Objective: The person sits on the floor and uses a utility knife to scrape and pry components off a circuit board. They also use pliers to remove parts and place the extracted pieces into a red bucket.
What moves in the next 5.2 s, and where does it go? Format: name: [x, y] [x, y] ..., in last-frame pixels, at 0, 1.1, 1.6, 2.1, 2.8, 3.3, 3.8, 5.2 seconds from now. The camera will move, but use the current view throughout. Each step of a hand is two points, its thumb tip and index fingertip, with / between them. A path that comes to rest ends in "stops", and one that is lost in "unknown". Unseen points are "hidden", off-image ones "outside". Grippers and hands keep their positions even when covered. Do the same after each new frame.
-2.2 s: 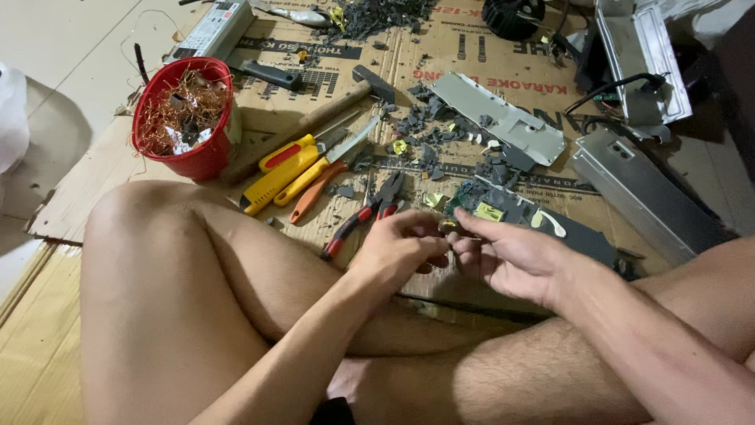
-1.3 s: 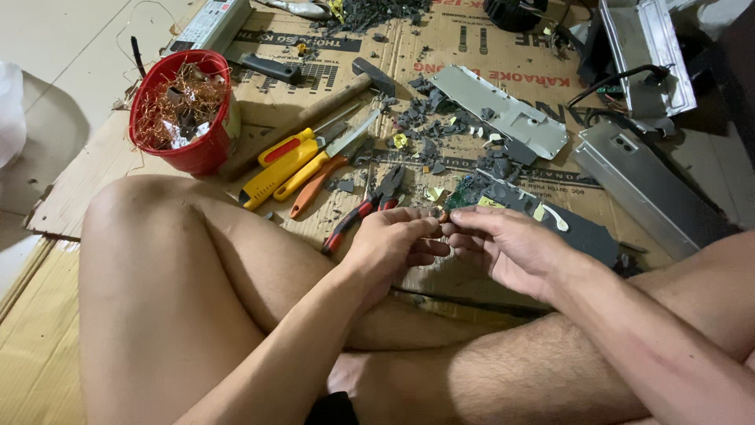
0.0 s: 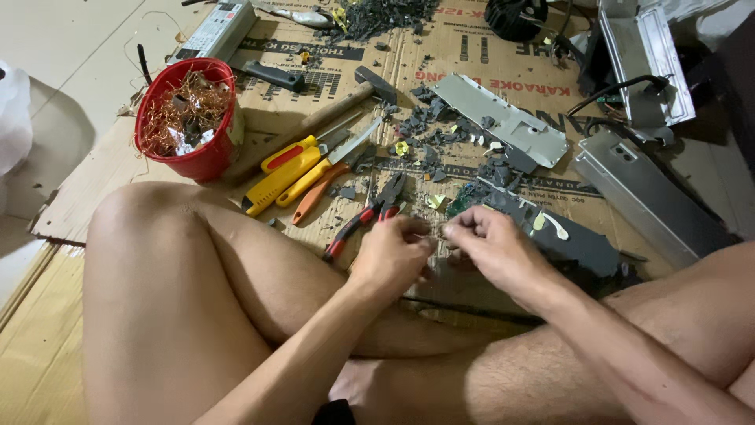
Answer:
small copper coil component: [442, 231] [471, 214] [466, 212] [471, 213] [471, 213] [477, 205] [479, 212] [487, 202]
yellow-handled knife: [329, 161] hidden hidden hidden [417, 235] [449, 231] [448, 232] [426, 232]
left hand: [437, 245]/[438, 236] [397, 194]/[403, 171] [451, 210]/[461, 209] [458, 212]/[464, 205] [441, 196]/[440, 187] [463, 215]/[468, 200] [464, 216]/[471, 201] [441, 194]/[442, 190]
right hand: [450, 228]/[449, 231] [473, 215]/[469, 211] [474, 218]/[476, 207] [474, 215]/[478, 204] [475, 215]/[481, 200] [484, 210]/[477, 183] [480, 220]/[479, 195] [505, 199]/[493, 192]

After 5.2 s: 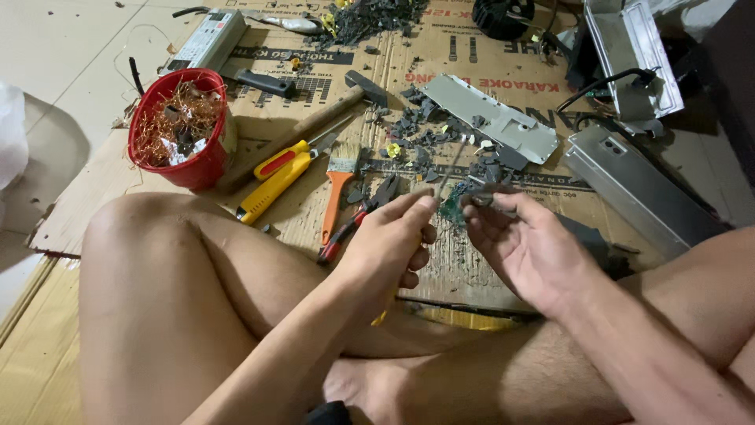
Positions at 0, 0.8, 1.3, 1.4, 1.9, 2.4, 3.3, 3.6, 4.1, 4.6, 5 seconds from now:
small copper coil component: [477, 202] [467, 207] [468, 209] [466, 209] [465, 208] [461, 206] [459, 204] [457, 213] stops
yellow-handled knife: [418, 234] [436, 230] [432, 229] [431, 228] [430, 220] [431, 226] [421, 228] [437, 235] [427, 240] stops
left hand: [430, 195]/[432, 191] [450, 213]/[457, 196] [449, 213]/[458, 196] [449, 214]/[457, 197] [448, 211]/[453, 198] [440, 206]/[451, 197] [428, 197]/[430, 190] [448, 209]/[456, 203] [427, 204]/[445, 210] [445, 210]/[455, 199] [444, 217]/[457, 205]
right hand: [494, 199]/[483, 192] [475, 211]/[456, 204] [474, 213]/[469, 206] [469, 211]/[469, 206] [467, 208]/[465, 204] [469, 208]/[464, 202] [470, 201]/[454, 199] [454, 208]/[453, 202] [450, 213]/[451, 202] [461, 209]/[458, 211] [448, 206]/[450, 217]

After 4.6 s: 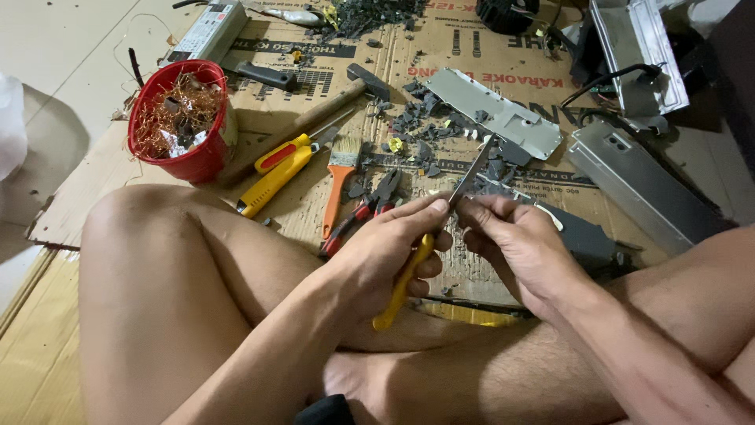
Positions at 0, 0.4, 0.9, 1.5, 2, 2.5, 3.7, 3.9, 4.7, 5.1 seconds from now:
small copper coil component: [458, 207] [457, 209] [457, 208] [458, 210] [459, 207] [469, 195] [468, 195] [473, 204] hidden hidden
yellow-handled knife: [434, 231] [434, 235] [433, 231] [437, 228] [437, 226] [418, 229] [416, 220] [390, 220] [361, 210] [362, 207]
gray-coated circuit board: [551, 223] [551, 223] [551, 223] [551, 223] [551, 223] [551, 223] [551, 223] [551, 223] [551, 223] [530, 225]
left hand: [448, 204]/[458, 193] [447, 211]/[460, 199] [448, 204]/[462, 202] [447, 203]/[454, 198] [448, 198]/[454, 203] [436, 192]/[438, 185] [429, 185]/[434, 176] [422, 203]/[417, 198] [368, 221]/[375, 206] [382, 241]/[378, 217]
right hand: [463, 203]/[460, 206] [450, 199]/[452, 212] [456, 203]/[461, 208] [448, 208]/[447, 210] [467, 207]/[459, 214] [484, 194]/[468, 194] [481, 198]/[461, 197] [484, 207]/[465, 198] [549, 196]/[543, 194] [507, 181]/[511, 191]

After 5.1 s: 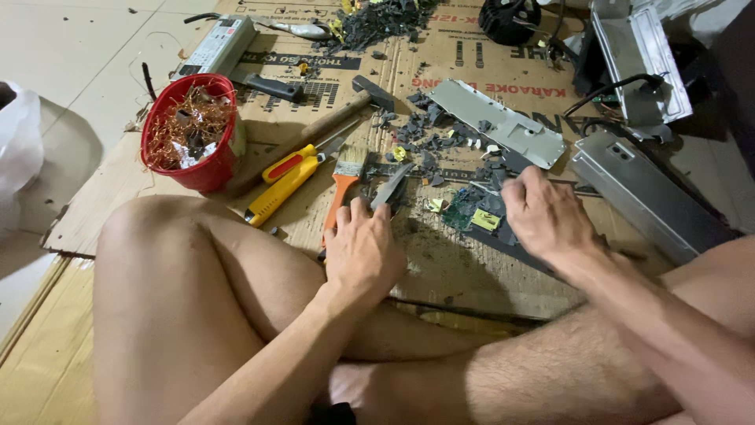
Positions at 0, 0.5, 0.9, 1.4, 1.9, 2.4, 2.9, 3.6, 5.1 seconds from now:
small copper coil component: hidden hidden hidden hidden [478, 228] [461, 237] [459, 240] [455, 242] [447, 247]
yellow-handled knife: [367, 216] [363, 216] [364, 211] [365, 210] [369, 209] [370, 210] [377, 200] hidden [353, 192]
gray-coated circuit board: [531, 236] [545, 216] [562, 210] stops
long gray metal casing: [649, 195] [649, 195] [644, 192] [633, 195] [641, 198] stops
red and black pliers: [385, 203] [385, 203] [385, 203] [385, 203] [385, 203] [385, 203] [383, 201] [378, 202] [366, 212]
left hand: [387, 250]/[383, 226] [383, 250]/[378, 216] [373, 229]/[377, 216] [372, 230]/[378, 219] [384, 240]/[381, 217] [373, 236]/[380, 216] [369, 228]/[384, 207] [372, 222]/[371, 216] [407, 260]/[401, 262]
right hand: [509, 192]/[514, 201] [507, 227]/[544, 197] [603, 195]/[642, 171] [598, 208]/[622, 180] [477, 240]/[476, 230] [462, 250]/[456, 223] [469, 244]/[463, 237] [460, 243]/[462, 241] [454, 256]/[455, 239]

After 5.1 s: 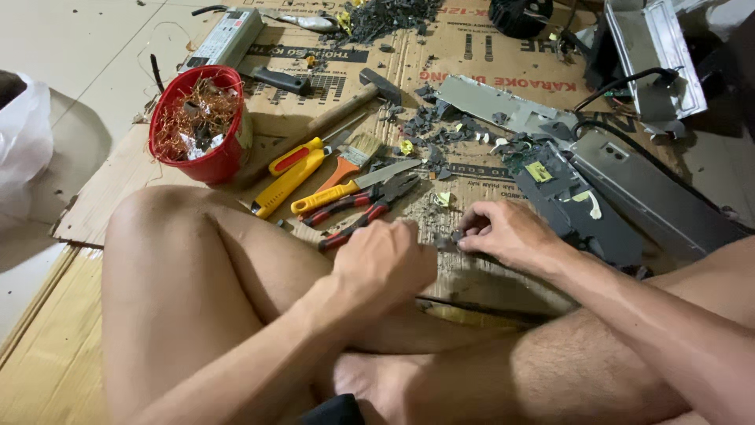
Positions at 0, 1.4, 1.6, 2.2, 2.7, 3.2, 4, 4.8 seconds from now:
left hand: [413, 253]/[407, 255] [445, 283]/[446, 288] [451, 279]/[460, 267] [453, 243]/[453, 243] [435, 259]/[447, 266] [425, 260]/[431, 272] [441, 262]/[443, 265] [414, 236]/[409, 216]
right hand: [460, 251]/[462, 233] [464, 245]/[461, 235] [463, 244]/[460, 234] [459, 240]/[463, 229] [471, 217]/[469, 226] [462, 243]/[462, 230] [458, 246]/[462, 237] [448, 236]/[452, 230]

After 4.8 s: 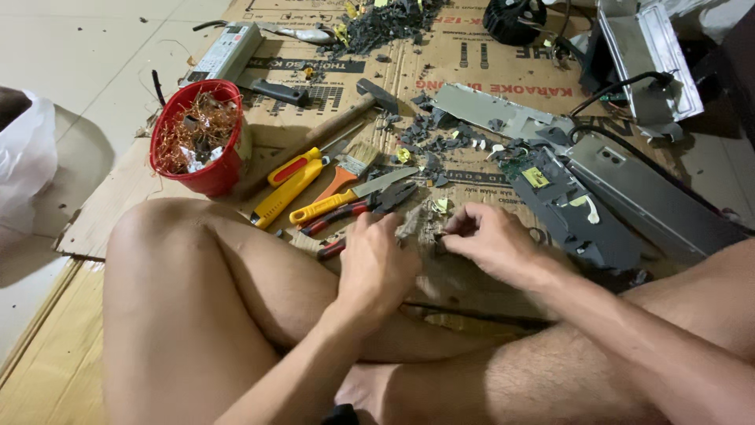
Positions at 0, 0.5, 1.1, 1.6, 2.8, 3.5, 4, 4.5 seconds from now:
small copper coil component: [439, 237] [422, 238] [424, 232] [428, 231] [447, 239] [440, 249] [458, 226] [452, 220]
left hand: [407, 244]/[402, 225] [417, 236]/[418, 232] [422, 233]/[422, 233] [416, 226]/[422, 220] [417, 260]/[416, 264] [421, 268]/[431, 275] [426, 246]/[429, 243] [422, 242]/[419, 237]
right hand: [442, 243]/[446, 237] [435, 240]/[428, 228] [426, 234]/[423, 231] [432, 234]/[427, 228] [454, 244]/[453, 237] [449, 252]/[446, 239] [466, 228]/[464, 219] [454, 228]/[453, 222]

